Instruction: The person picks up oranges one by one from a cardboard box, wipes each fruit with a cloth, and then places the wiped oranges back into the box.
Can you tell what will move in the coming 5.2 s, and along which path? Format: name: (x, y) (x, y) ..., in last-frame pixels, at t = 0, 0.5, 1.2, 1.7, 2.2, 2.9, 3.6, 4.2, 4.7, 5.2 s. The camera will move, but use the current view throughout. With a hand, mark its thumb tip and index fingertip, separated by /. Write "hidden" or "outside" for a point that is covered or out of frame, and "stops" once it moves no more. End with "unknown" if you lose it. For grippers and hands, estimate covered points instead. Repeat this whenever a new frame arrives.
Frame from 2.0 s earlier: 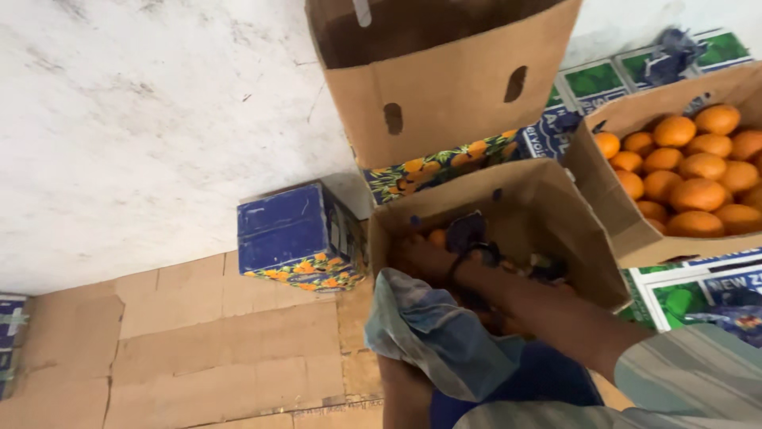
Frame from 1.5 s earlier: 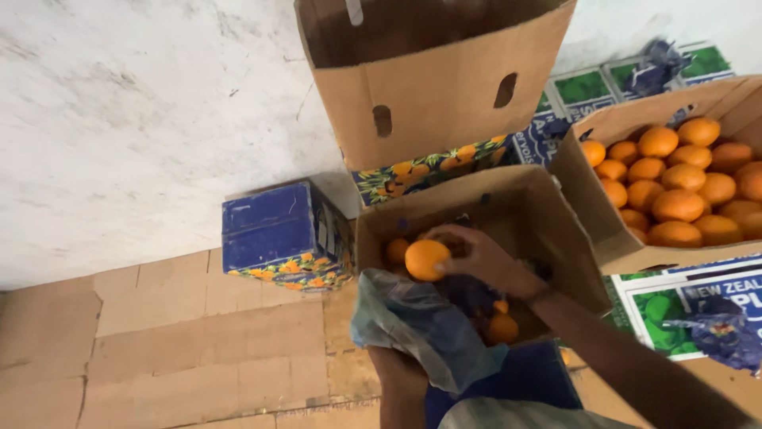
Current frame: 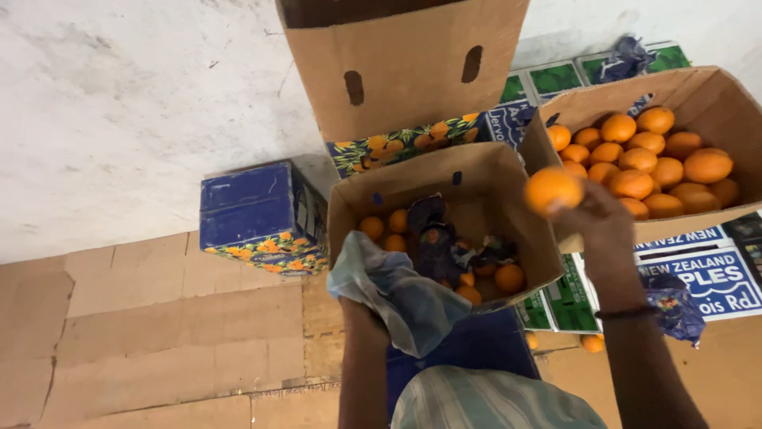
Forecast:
light blue cloth: (395, 294) (386, 295) (372, 283) (401, 251) (397, 261) (405, 268) (393, 283) (397, 299) (399, 303) (390, 289)
orange: (554, 192) (560, 160) stops
orange: (395, 245) (395, 245) (395, 243) (430, 256) (430, 270) (435, 300) (430, 294) (603, 175) (673, 176) (673, 176)
left hand: (353, 255)/(368, 254) (344, 270)/(359, 259) (339, 271)/(345, 256) (404, 254)/(406, 242) (394, 250)/(416, 238) (403, 261)/(420, 258) (399, 277)/(396, 262) (368, 256)/(381, 256) (366, 261)/(380, 263) (353, 261)/(375, 252)
right hand: (544, 218)/(552, 185) (415, 211)/(410, 201) (394, 249)/(388, 227) (415, 277)/(415, 232) (441, 301)/(424, 247) (444, 320)/(426, 284) (442, 323)/(425, 273) (613, 185)/(595, 168) (413, 216)/(410, 196) (384, 231)/(377, 217)

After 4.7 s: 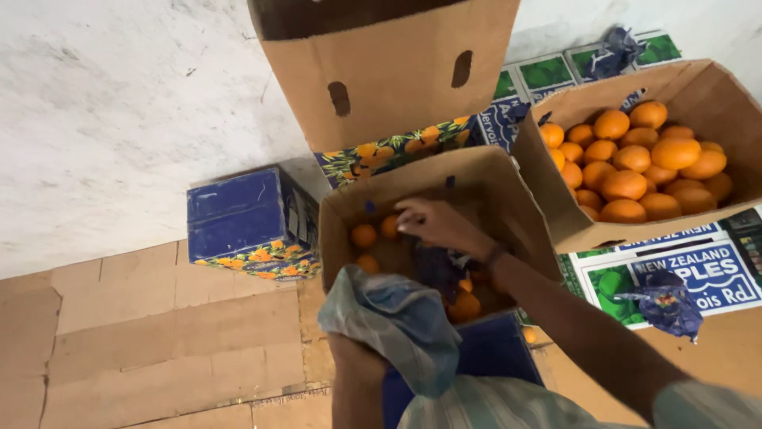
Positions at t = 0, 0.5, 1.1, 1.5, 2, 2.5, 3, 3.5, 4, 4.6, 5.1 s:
light blue cloth: (393, 324) (383, 310) (409, 287) (405, 284) (392, 291) (394, 323) (382, 304) (386, 311) (386, 309) (401, 316) (397, 316)
orange: (391, 226) (381, 242) (437, 269) (431, 303) (417, 289) (415, 314) (410, 305) (412, 326) (414, 303) (435, 303) (623, 145)
left hand: (356, 282)/(371, 283) (342, 282)/(366, 271) (399, 273)/(424, 261) (403, 281)/(421, 272) (387, 282)/(409, 269) (384, 287)/(401, 276) (377, 292)/(391, 279) (375, 290)/(391, 281) (397, 300)/(403, 279) (398, 288)/(412, 284) (364, 283)/(385, 277)
right hand: (403, 229)/(399, 208) (375, 241)/(367, 227) (435, 304)/(431, 246) (439, 345)/(427, 283) (431, 325)/(426, 266) (429, 346)/(415, 299) (417, 346)/(402, 291) (424, 373)/(400, 317) (414, 335)/(408, 291) (451, 327)/(434, 287) (604, 181)/(572, 169)

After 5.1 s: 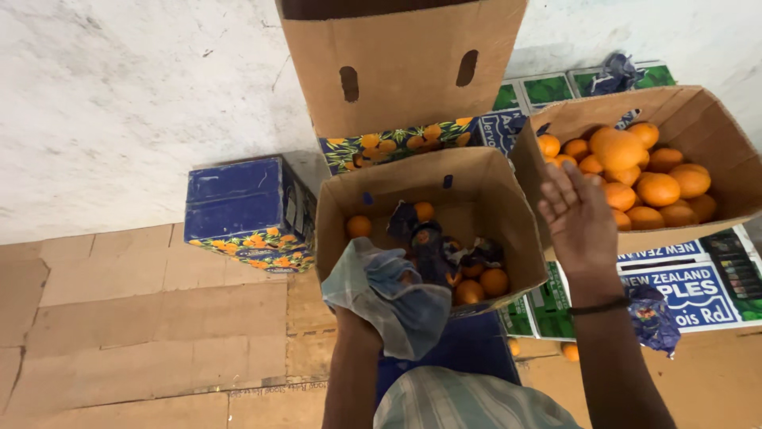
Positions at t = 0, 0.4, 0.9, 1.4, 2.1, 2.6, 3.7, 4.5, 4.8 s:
light blue cloth: (387, 296) (376, 303) (374, 286) (383, 274) (367, 275) (362, 281) (371, 292) (381, 302) (387, 300)
orange: (618, 149) (565, 134) stops
orange: (423, 211) (423, 211) (413, 205) (411, 182) (392, 283) (391, 279) (404, 305) (619, 116) (619, 116)
left hand: (358, 261)/(378, 257) (332, 271)/(358, 263) (343, 268)/(359, 262) (346, 262)/(360, 251) (363, 258)/(386, 248) (360, 265)/(374, 253) (364, 270)/(379, 266) (347, 261)/(371, 263) (355, 280)/(366, 274)
right hand: (596, 173)/(566, 161) (422, 192)/(418, 190) (401, 211)/(416, 206) (421, 180)/(409, 169) (401, 312)/(386, 262) (385, 316)/(381, 261) (400, 344)/(383, 281) (430, 192)/(418, 185) (354, 225)/(354, 210)

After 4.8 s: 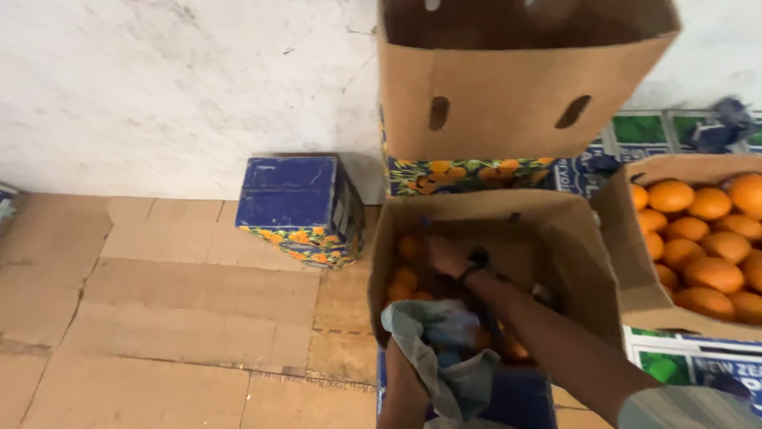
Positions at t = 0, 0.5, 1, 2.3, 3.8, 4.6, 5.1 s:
light blue cloth: (441, 352) (425, 345) (440, 289) (475, 336) (407, 330) (387, 314) (428, 308)
orange: (410, 247) (431, 248) (448, 323) (469, 359) outside (666, 222) (666, 222)
left hand: (410, 321)/(422, 316) (384, 320)/(410, 301) (416, 298)/(439, 289) (427, 315)/(454, 313) (357, 312)/(377, 297) (344, 316)/(361, 289) (412, 302)/(436, 286)
right hand: (413, 254)/(416, 237) (425, 263)/(426, 231) (452, 350)/(450, 296) (484, 372)/(471, 322) (533, 276)/(525, 271) (446, 334)/(441, 320) (521, 321)/(525, 266)

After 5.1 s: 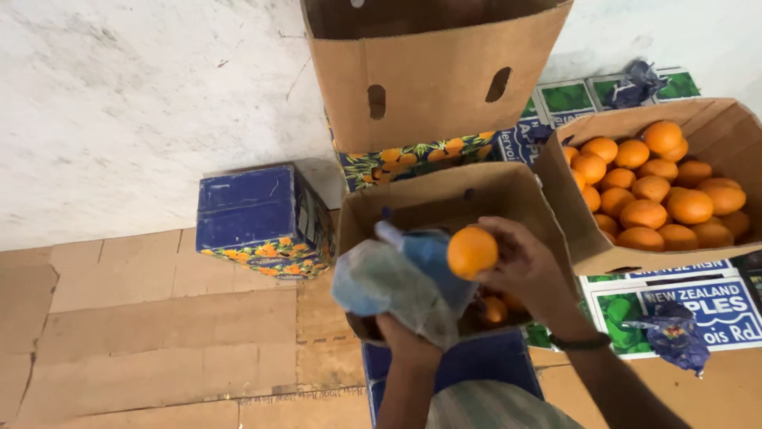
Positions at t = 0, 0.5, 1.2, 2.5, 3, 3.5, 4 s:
light blue cloth: (399, 284) (432, 283) (417, 300) (440, 327) (430, 302) (453, 317) (433, 303)
orange: (473, 253) (464, 304) (438, 314) (505, 297) (633, 180) stops
left hand: (383, 280)/(403, 262) (427, 273)/(446, 271) (397, 275)/(414, 269) (408, 286)/(425, 275) (404, 274)/(430, 248) (425, 322)/(379, 292) (397, 301)/(406, 286)
right hand: (481, 273)/(477, 224) (478, 332)/(458, 273) (448, 352)/(441, 288) (534, 334)/(505, 277) (459, 329)/(453, 270) (477, 301)/(465, 290) (467, 268)/(465, 231)

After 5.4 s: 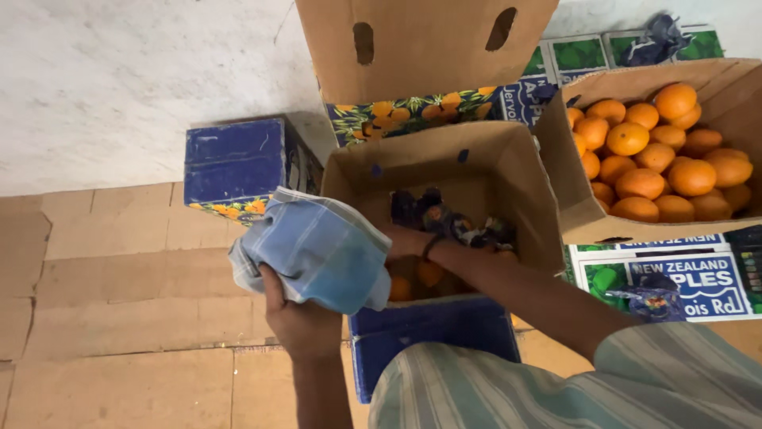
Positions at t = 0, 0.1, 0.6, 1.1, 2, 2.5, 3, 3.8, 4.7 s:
light blue cloth: (316, 253) (322, 252) (344, 240) (369, 236) (383, 224) (388, 232) (392, 233) (398, 216) (347, 253)
orange: hidden hidden (412, 237) (411, 258) (424, 241) (430, 256) (434, 255) (437, 241) (673, 152)
left hand: (269, 273)/(290, 240) (275, 270)/(296, 238) (357, 255)/(308, 230) (367, 243)/(396, 224) (395, 225)/(403, 211) (386, 225)/(400, 215) (415, 244)/(408, 232) (396, 225)/(415, 210) (300, 253)/(323, 227)
right hand: (369, 259)/(365, 249) (371, 262)/(366, 250) (414, 251)/(411, 221) (408, 280)/(405, 222) (435, 258)/(432, 219) (431, 277)/(439, 233) (456, 242)/(433, 242) (429, 267)/(446, 228) (494, 188)/(480, 172)

